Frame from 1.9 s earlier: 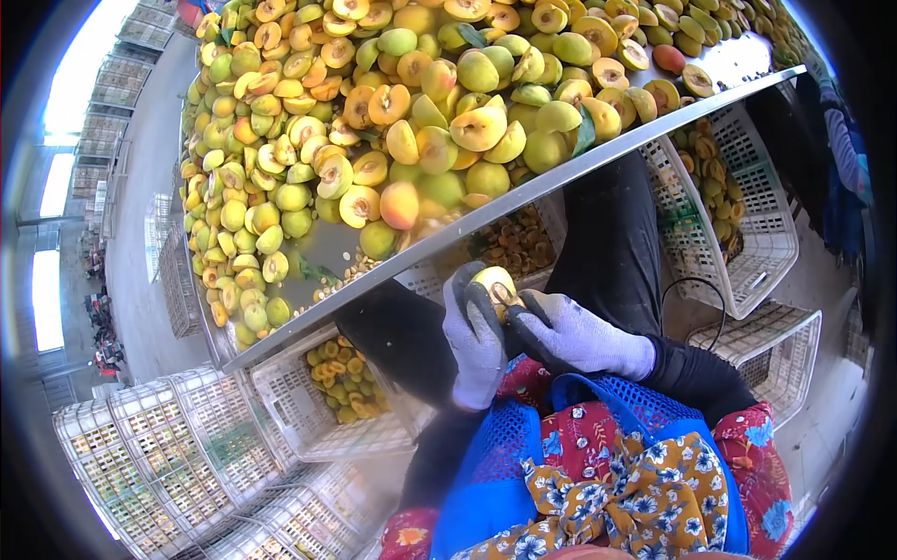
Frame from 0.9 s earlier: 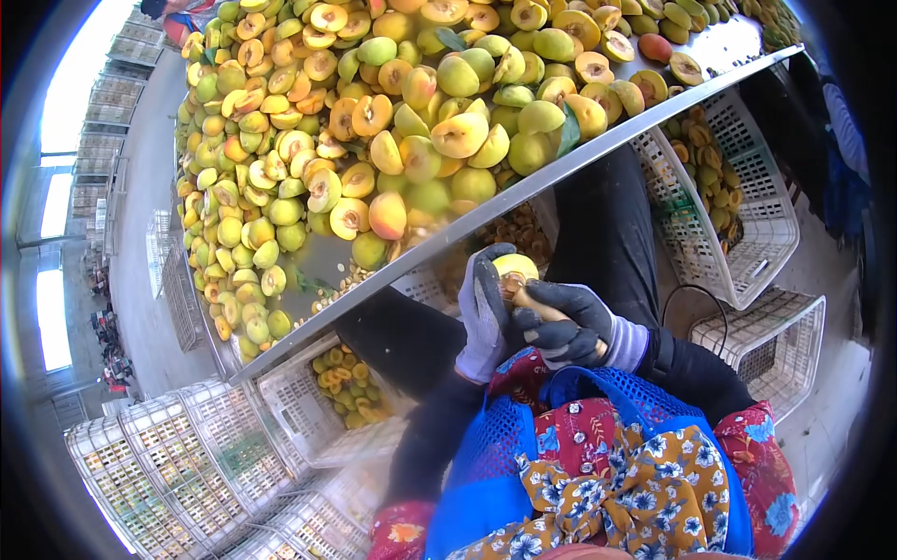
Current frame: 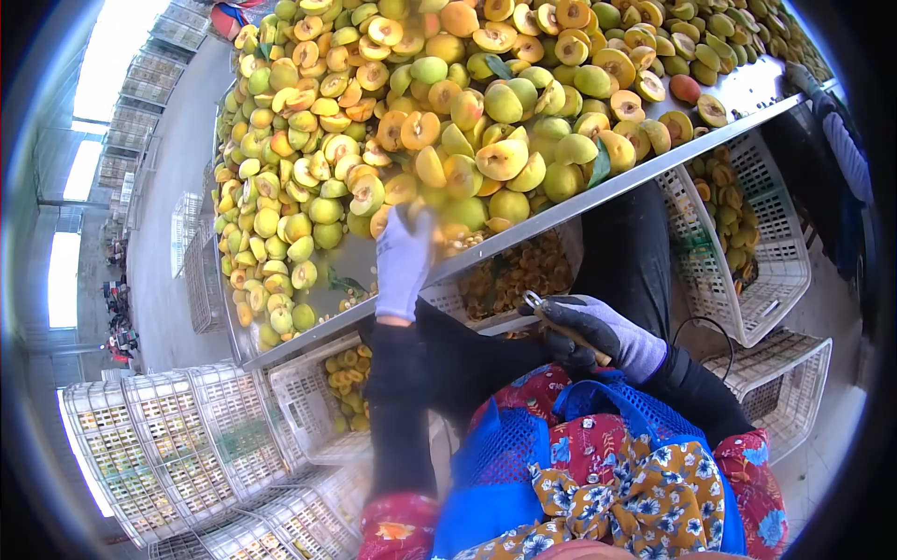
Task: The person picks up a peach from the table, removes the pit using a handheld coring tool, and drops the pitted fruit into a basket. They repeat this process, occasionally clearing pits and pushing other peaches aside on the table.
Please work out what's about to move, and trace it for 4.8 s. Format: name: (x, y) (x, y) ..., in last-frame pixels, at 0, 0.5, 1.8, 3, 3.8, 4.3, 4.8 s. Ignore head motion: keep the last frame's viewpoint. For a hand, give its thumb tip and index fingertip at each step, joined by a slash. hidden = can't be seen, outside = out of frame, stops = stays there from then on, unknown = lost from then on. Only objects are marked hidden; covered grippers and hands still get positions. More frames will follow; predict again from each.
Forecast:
wooden-handled coring tool: (547, 312) (521, 314) (530, 322) (552, 340) (562, 319) (524, 307) (547, 285)
red-blushed orange peach half: (418, 216) (504, 304) (515, 306) (515, 308) (487, 304) (470, 314) (463, 322)
left hand: (429, 215)/(410, 207) (471, 282)/(498, 275) (481, 292)/(506, 271) (501, 299)/(507, 279) (502, 303)/(478, 281) (433, 303)/(461, 284) (429, 310)/(457, 294)
right hand: (552, 304)/(532, 324) (530, 339)/(545, 318) (531, 340)/(539, 330) (544, 311)/(538, 345) (558, 296)/(550, 335) (523, 323)/(529, 306) (544, 302)/(558, 281)

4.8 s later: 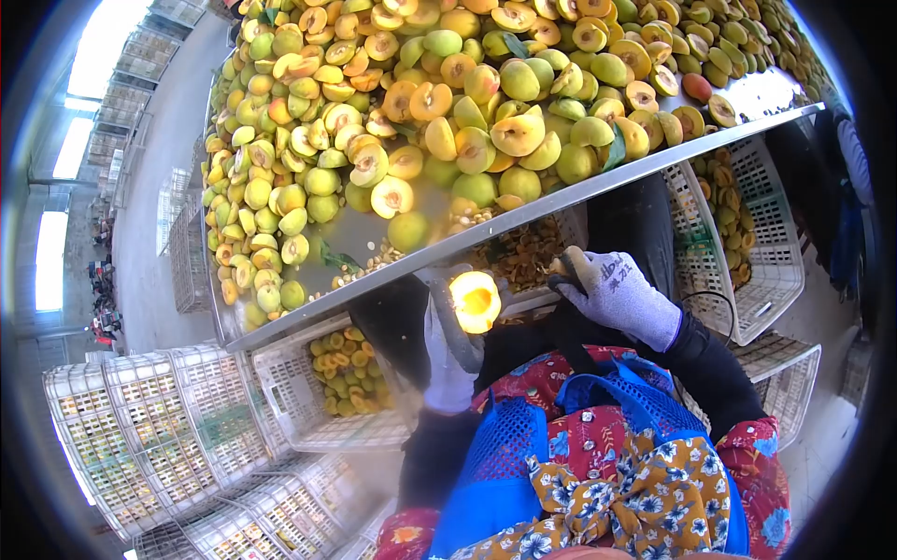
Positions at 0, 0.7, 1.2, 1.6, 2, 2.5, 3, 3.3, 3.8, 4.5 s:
wooden-handled coring tool: (559, 266) (541, 282) (522, 306) (542, 338) (546, 350) (528, 378) (537, 518) (531, 384) (528, 327) (527, 355)
red-blushed orange peach half: (474, 301) (483, 298) (499, 306) (511, 306) (515, 310) (505, 341) (478, 487) (469, 330) (493, 317) (496, 312)
left hand: (436, 287)/(465, 272) (435, 280)/(478, 264) (471, 290)/(489, 274) (477, 303)/(511, 281) (491, 293)/(518, 282) (426, 348)/(489, 300) (389, 489)/(465, 428) (394, 321)/(455, 279) (440, 313)/(485, 280) (475, 339)/(487, 279)
right hand: (556, 283)/(570, 263) (550, 305)/(563, 278) (530, 331)/(541, 313) (540, 315)/(539, 352) (539, 327)/(536, 364) (545, 421)/(529, 383) (528, 507)/(540, 473) (541, 427)/(548, 392) (537, 359)/(554, 335) (525, 370)/(519, 369)

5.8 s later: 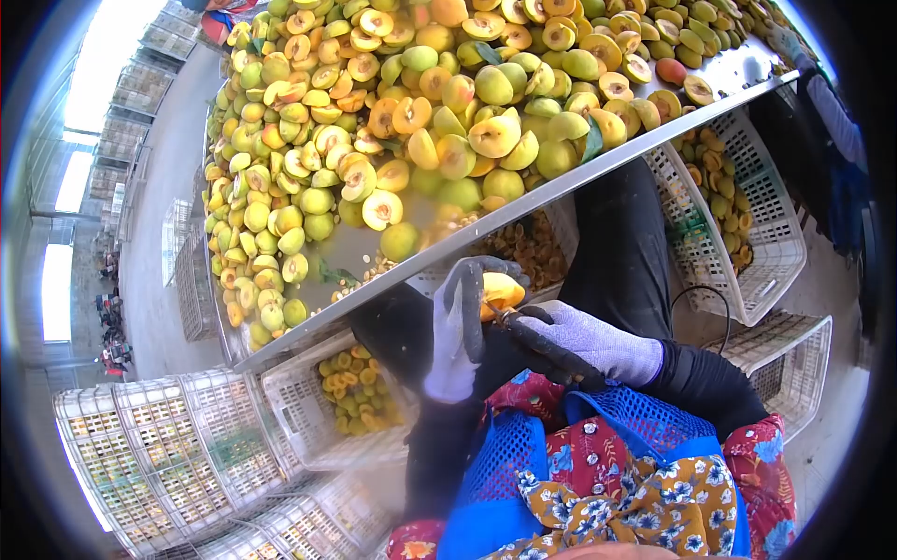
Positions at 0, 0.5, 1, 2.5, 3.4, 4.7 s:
wooden-handled coring tool: (513, 321) (504, 320) (508, 319) hidden (539, 299) (524, 273)
red-blushed orange peach half: (499, 294) (490, 281) (489, 278) (530, 469) hidden (343, 389)
pale yellow peach half: (381, 210) (381, 210) (381, 210) (381, 210) (381, 210) (499, 269)
left hand: (470, 270)/(503, 271) (431, 269)/(478, 241) (432, 272)/(474, 243) (423, 414)/(474, 367) (337, 284)/(308, 280) (465, 253)/(495, 242)
right hand: (515, 321)/(522, 349) (507, 331)/(506, 350) (516, 343)/(533, 324) (610, 441)/(574, 442) (554, 329)/(559, 298) (535, 301)/(548, 279)

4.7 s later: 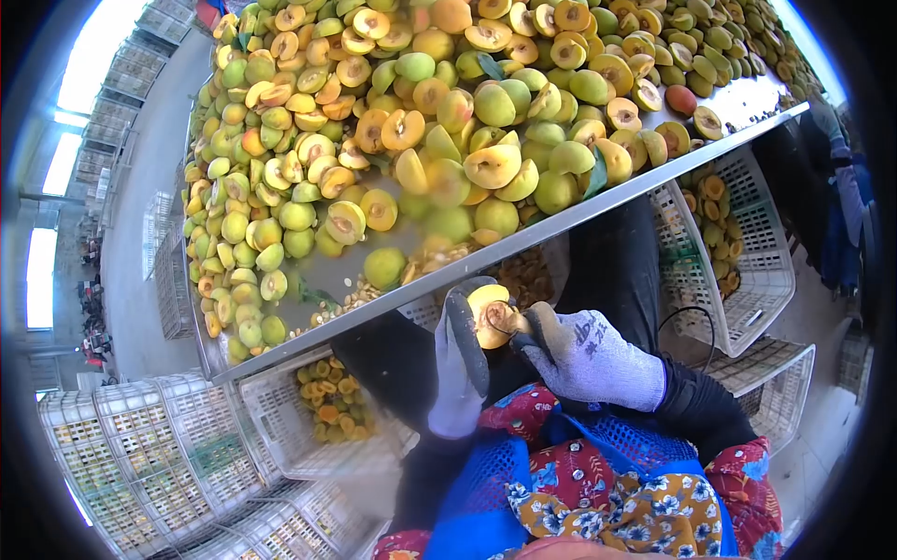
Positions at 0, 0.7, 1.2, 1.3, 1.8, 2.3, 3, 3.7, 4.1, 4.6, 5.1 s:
wooden-handled coring tool: (516, 323) (525, 300) (500, 308) (497, 302) (495, 298) (501, 308) (498, 311) (486, 292) (472, 290) (495, 289) (533, 319)
pale yellow peach half: (489, 315) (480, 284) (479, 287) (477, 280) (479, 283) (480, 272) (318, 355) hidden hidden hidden hidden
green peach half: (385, 267) (385, 267) (385, 267) (385, 267) (385, 267) (385, 267) (385, 267) (399, 270) (446, 281) (458, 257) (487, 275)
left hand: (455, 299)/(487, 285) (465, 283)/(472, 257) (456, 286)/(456, 248) (462, 288)/(455, 246) (448, 263)/(473, 252) (433, 257)/(472, 249) (336, 345)/(307, 332) (372, 261)/(387, 236) (399, 255)/(441, 245) (454, 264)/(446, 239) (485, 275)/(485, 252)
right hand: (525, 353)/(540, 330) (531, 325)/(533, 315) (508, 348)/(497, 317) (508, 357)/(492, 329) (500, 324)/(515, 315) (499, 284)/(503, 322) (503, 303)/(504, 340) (496, 308)/(501, 313) (482, 319)/(495, 297) (503, 301)/(486, 315) (532, 297)/(520, 327)

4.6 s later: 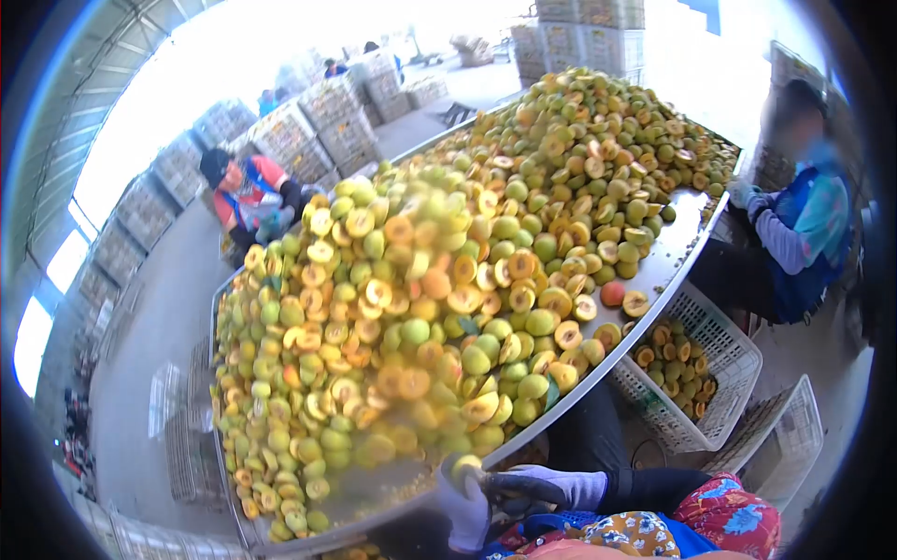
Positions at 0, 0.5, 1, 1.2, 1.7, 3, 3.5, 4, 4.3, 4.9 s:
wooden-handled coring tool: (491, 483) (516, 495) (519, 504) (506, 498) (498, 491) stops
green peach half: (465, 468) (487, 476) (489, 496) (476, 481) (350, 531) hidden hidden hidden hidden hidden
yellow-green peach half: (379, 446) (379, 446) (379, 446) (379, 446) (379, 446) (481, 479) (474, 485) (478, 478) (476, 476) (482, 479)
left hand: (464, 473)/(457, 459) (484, 476)/(482, 462) (505, 502)/(492, 476) (471, 488)/(470, 466) (363, 522)/(341, 516) (461, 476)/(466, 466) (460, 478)/(470, 468) (453, 477)/(467, 456) (455, 481)/(461, 457) (466, 474)/(472, 463)
right hand: (496, 489)/(488, 498) (513, 483)/(509, 500) (517, 490)/(501, 507) (505, 484)/(497, 508) (499, 490)/(490, 497) (502, 507)/(499, 499) (518, 510)/(503, 492) (508, 510)/(497, 491) (506, 509)/(495, 493) (501, 498)/(500, 497)

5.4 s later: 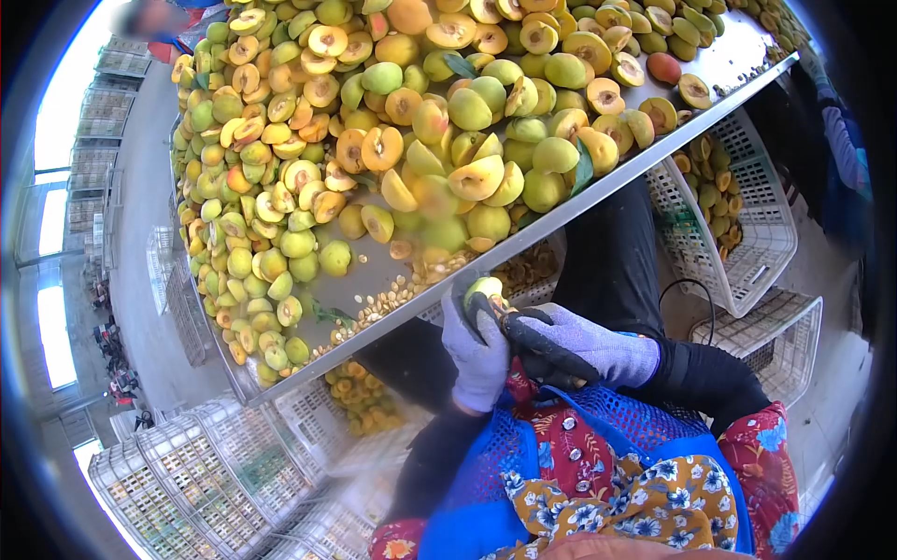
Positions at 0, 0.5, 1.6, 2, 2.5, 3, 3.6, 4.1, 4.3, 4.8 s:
wooden-handled coring tool: (507, 315) (534, 337) (546, 349) (508, 334) (506, 309) (474, 319) (500, 323) (509, 317) (510, 316) (526, 336)
yellow-green peach half: (485, 297) (501, 297) (515, 312) (403, 343) hidden hidden hidden hidden hidden hidden
yellow-orange peach half: (377, 223) (377, 223) (377, 223) (377, 223) (375, 217) (450, 304) (482, 307) (485, 305) (488, 302) (497, 296)
left hand: (471, 296)/(473, 277) (478, 299)/(483, 277) (494, 310)/(513, 290) (404, 336)/(388, 322) (372, 231)/(352, 202) (435, 294)/(444, 277) (448, 293)/(464, 282) (455, 286)/(478, 272) (464, 295)/(479, 272) (485, 287)/(490, 272)
right hand: (512, 321)/(513, 352) (523, 314)/(527, 350) (528, 323)/(533, 357) (524, 380)/(509, 362) (510, 314)/(520, 339) (489, 346)/(501, 320) (514, 355)/(502, 329) (527, 348)/(515, 317) (525, 350)/(511, 322) (524, 313)/(521, 347)

